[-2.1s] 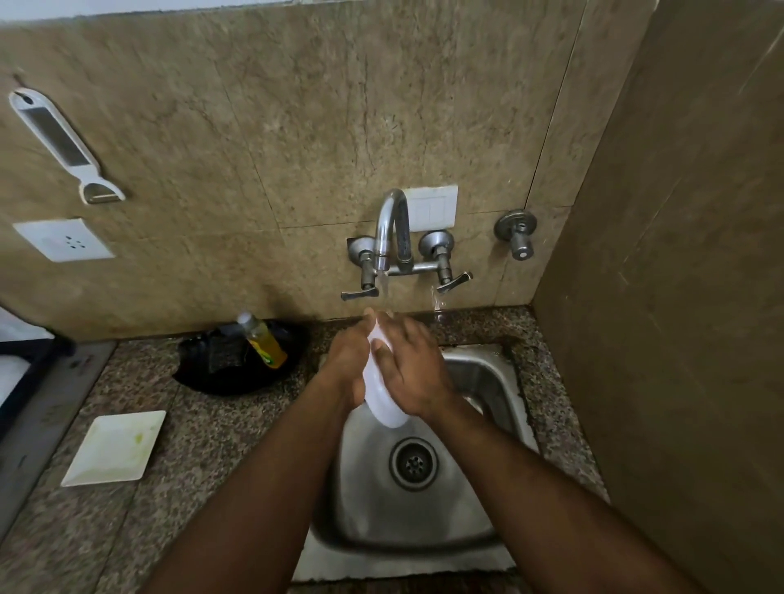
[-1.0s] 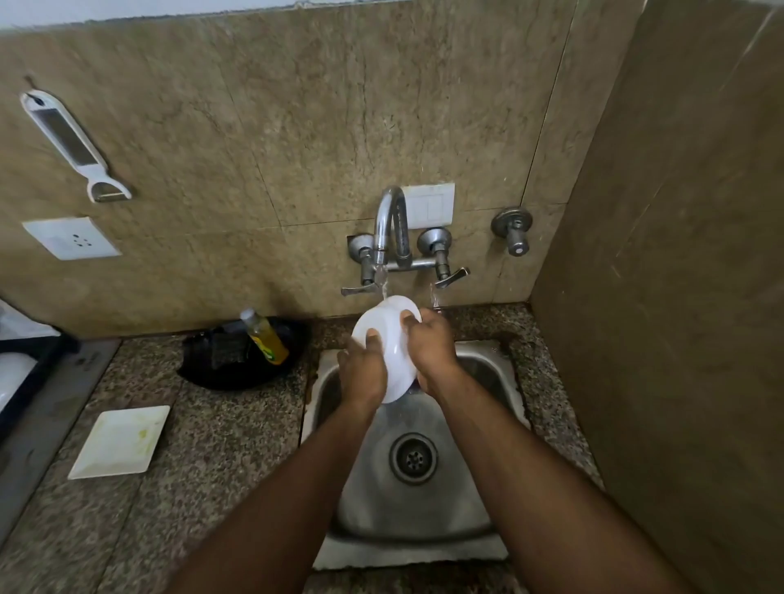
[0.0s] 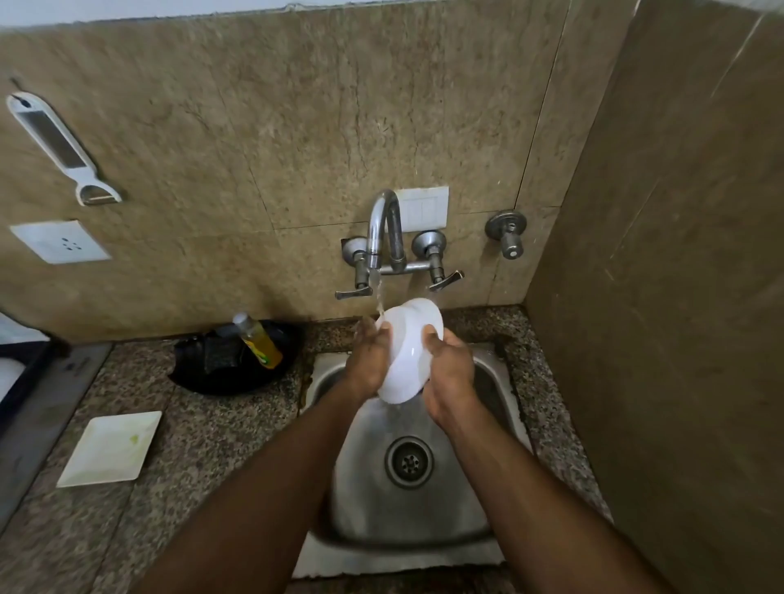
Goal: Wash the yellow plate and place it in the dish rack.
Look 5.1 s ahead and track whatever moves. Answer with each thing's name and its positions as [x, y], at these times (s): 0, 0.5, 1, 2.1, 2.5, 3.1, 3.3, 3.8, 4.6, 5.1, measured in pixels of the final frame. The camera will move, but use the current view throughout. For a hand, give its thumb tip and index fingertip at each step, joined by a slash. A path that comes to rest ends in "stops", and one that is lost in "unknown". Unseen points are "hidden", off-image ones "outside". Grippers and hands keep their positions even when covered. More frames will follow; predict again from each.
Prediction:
round yellow-rimmed plate with white underside: [408, 349] [387, 350] [397, 344] [383, 340] [377, 317] [377, 359] [378, 388] [319, 394] [13, 382] outside
left hand: [389, 323]/[376, 322] [354, 322]/[378, 345] [368, 355]/[371, 351] [346, 352]/[342, 322] [331, 334]/[326, 303] [340, 374]/[339, 353] [339, 397]/[339, 385] [288, 414]/[283, 388] outside outside
right hand: [426, 331]/[420, 326] [394, 353]/[387, 339] [423, 388]/[398, 357] [424, 334]/[415, 322] [437, 328]/[416, 281] [423, 356]/[412, 331] [411, 378]/[413, 359] [352, 384]/[344, 385] [51, 382]/[61, 371] outside

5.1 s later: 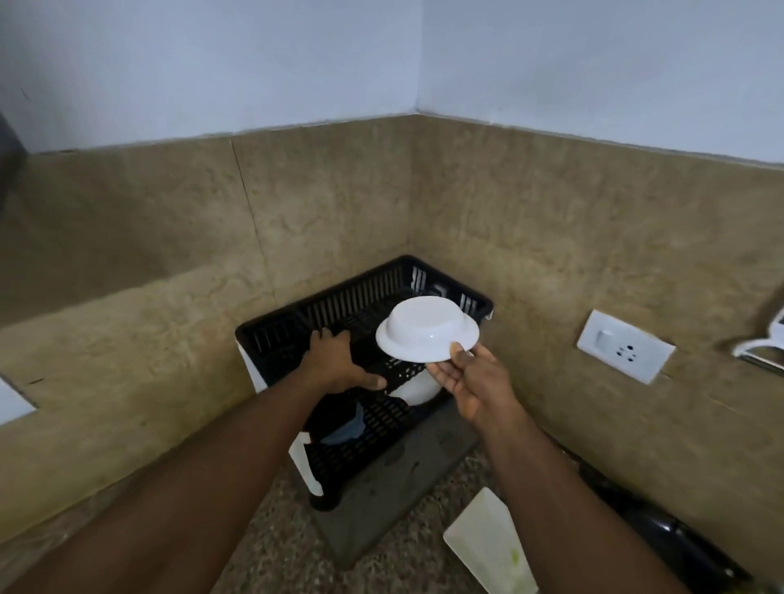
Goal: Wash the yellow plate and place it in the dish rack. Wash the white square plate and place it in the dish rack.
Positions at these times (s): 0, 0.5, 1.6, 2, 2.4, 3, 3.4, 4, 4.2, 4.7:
round yellow-rimmed plate with white underside: [426, 328] [402, 290] [401, 296] [401, 296] [401, 296] hidden hidden hidden hidden hidden
white square plate: [490, 545] [490, 545] [490, 545] [504, 553] outside outside outside outside outside outside
left hand: [384, 385]/[342, 329] [384, 386]/[347, 335] [461, 494]/[445, 483] [486, 559]/[462, 531] outside outside outside outside outside outside
right hand: [449, 348]/[453, 339] [413, 299]/[418, 293] [484, 512]/[491, 513] [538, 579]/[553, 573] outside outside outside outside outside outside

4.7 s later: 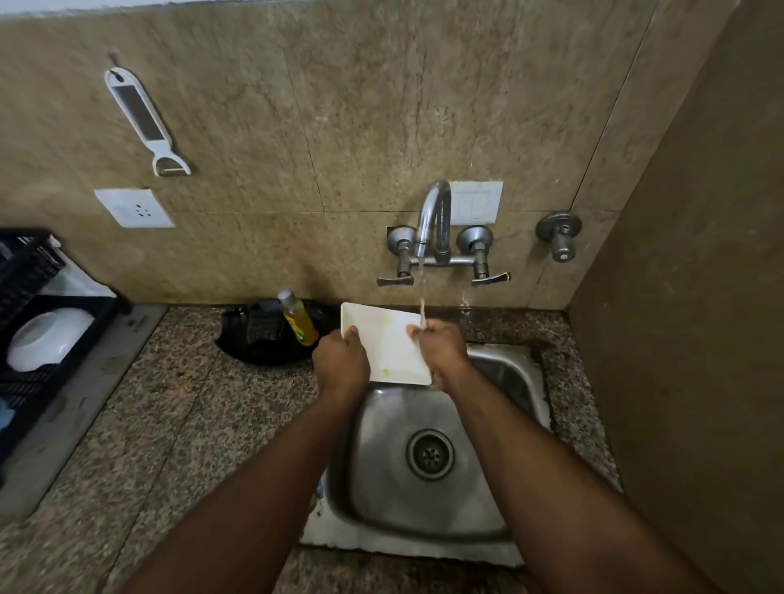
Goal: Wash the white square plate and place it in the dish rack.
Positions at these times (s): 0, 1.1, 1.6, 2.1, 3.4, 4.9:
white square plate: [387, 344] [391, 328] [408, 332] [416, 318] [454, 333] [398, 369]
left hand: [348, 324]/[351, 339] [355, 318]/[364, 325] [410, 348]/[383, 332] [428, 341]/[371, 332] [429, 346]/[399, 322] [375, 320]/[381, 339]
right hand: [408, 328]/[407, 336] [416, 337]/[415, 336] [424, 335]/[429, 345] [436, 331]/[428, 330] [449, 357]/[455, 347] [392, 327]/[414, 325]

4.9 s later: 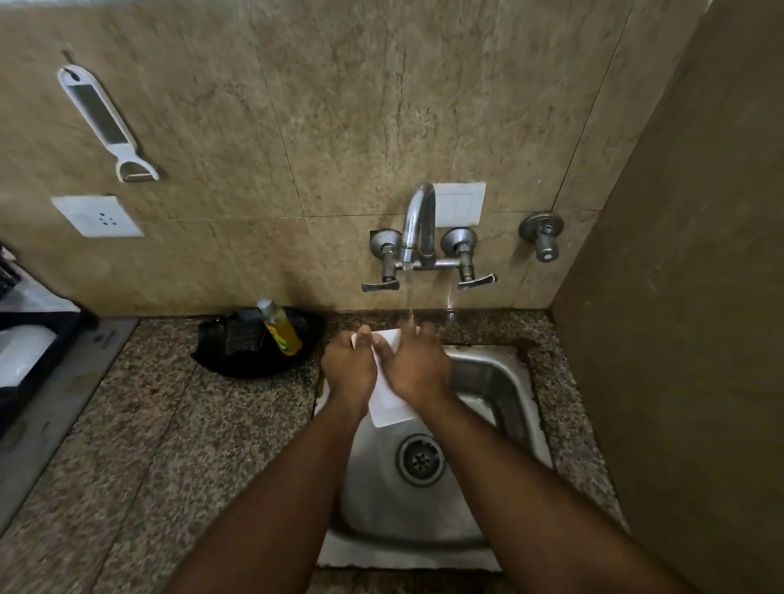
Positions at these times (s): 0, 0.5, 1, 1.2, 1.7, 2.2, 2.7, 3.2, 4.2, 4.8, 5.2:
white square plate: [387, 377] [402, 375] [397, 372] [404, 375] [425, 355] [392, 344] [410, 341] [431, 353] [423, 333] [409, 343] [403, 360]
left hand: [361, 327]/[369, 346] [359, 326]/[367, 347] [385, 329]/[364, 342] [397, 325]/[371, 343] [400, 321]/[393, 317] [372, 309]/[367, 314] [415, 347]/[356, 316] [435, 365]/[417, 326] [443, 375]/[439, 331] [413, 346]/[411, 353] [382, 333]/[407, 344]
right hand: [380, 334]/[402, 330] [417, 323]/[413, 326] [395, 330]/[406, 325] [403, 330]/[421, 327] [442, 311]/[438, 321] [418, 336]/[414, 344] [426, 335]/[420, 338] [454, 342]/[441, 351] [444, 329]/[430, 336] [423, 341]/[419, 341] [395, 374]/[411, 339]

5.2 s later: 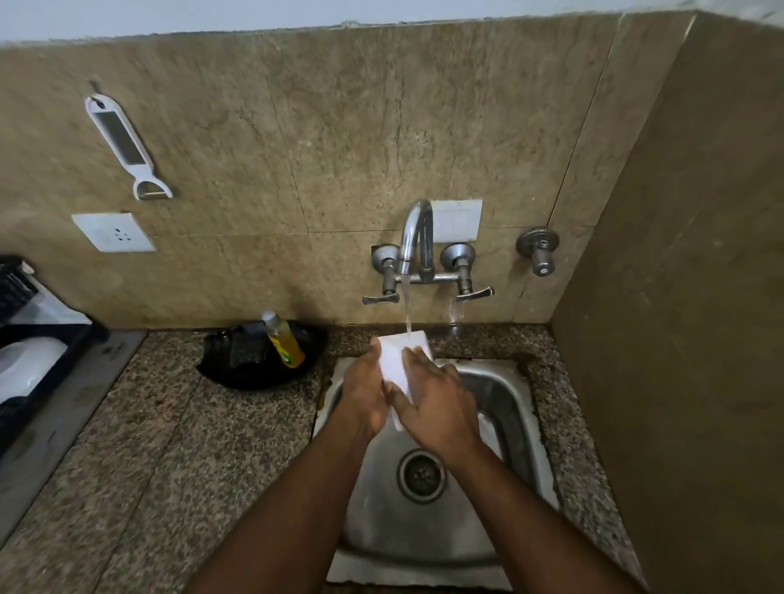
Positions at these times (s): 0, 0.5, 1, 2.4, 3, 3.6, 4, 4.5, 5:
white square plate: [402, 370] [413, 389] [406, 363] [430, 343] [401, 338] [415, 365] [422, 344] [418, 359] [402, 362]
left hand: [381, 344]/[406, 355] [401, 352]/[418, 349] [372, 339]/[384, 337] [394, 357]/[402, 343] [402, 360]/[401, 374] [409, 333]/[418, 333] [406, 315]/[433, 332] [391, 363]/[396, 352] [372, 353]/[373, 340]
right hand: [393, 383]/[409, 350] [415, 339]/[416, 333] [421, 332]/[423, 334] [447, 336]/[443, 340] [403, 345]/[404, 332] [412, 354]/[404, 360] [431, 357]/[425, 352] [451, 390]/[440, 361] [484, 307]/[482, 293]

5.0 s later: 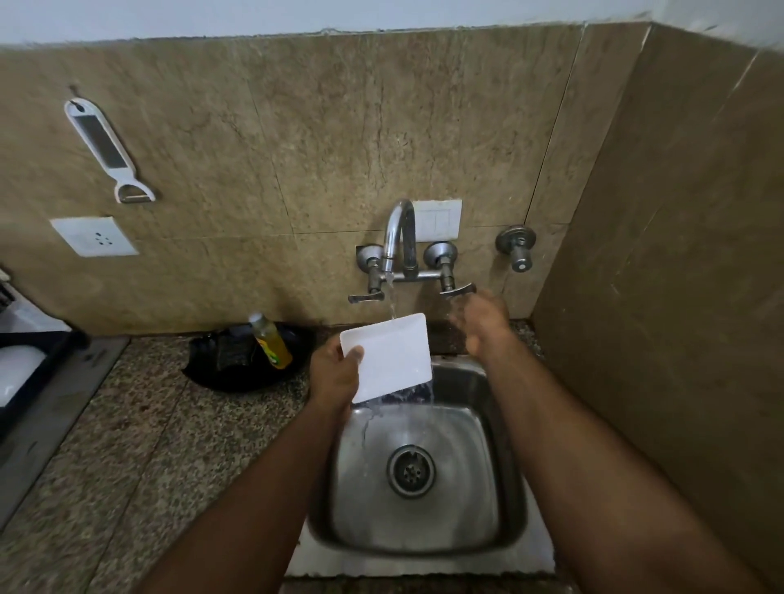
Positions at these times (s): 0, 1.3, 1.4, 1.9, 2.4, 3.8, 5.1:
white square plate: [388, 358] [413, 318] [413, 316] [410, 301] [407, 358] [142, 392] outside
left hand: [358, 350]/[359, 337] [366, 333]/[366, 323] [364, 331]/[364, 322] [359, 316]/[358, 304] [363, 372]/[363, 361] [78, 426]/[75, 416] outside
right hand: [466, 302]/[463, 289] [473, 317]/[449, 298] [472, 316]/[449, 295] [468, 294]/[451, 272] [465, 359]/[447, 346] [192, 382]/[182, 381] outside

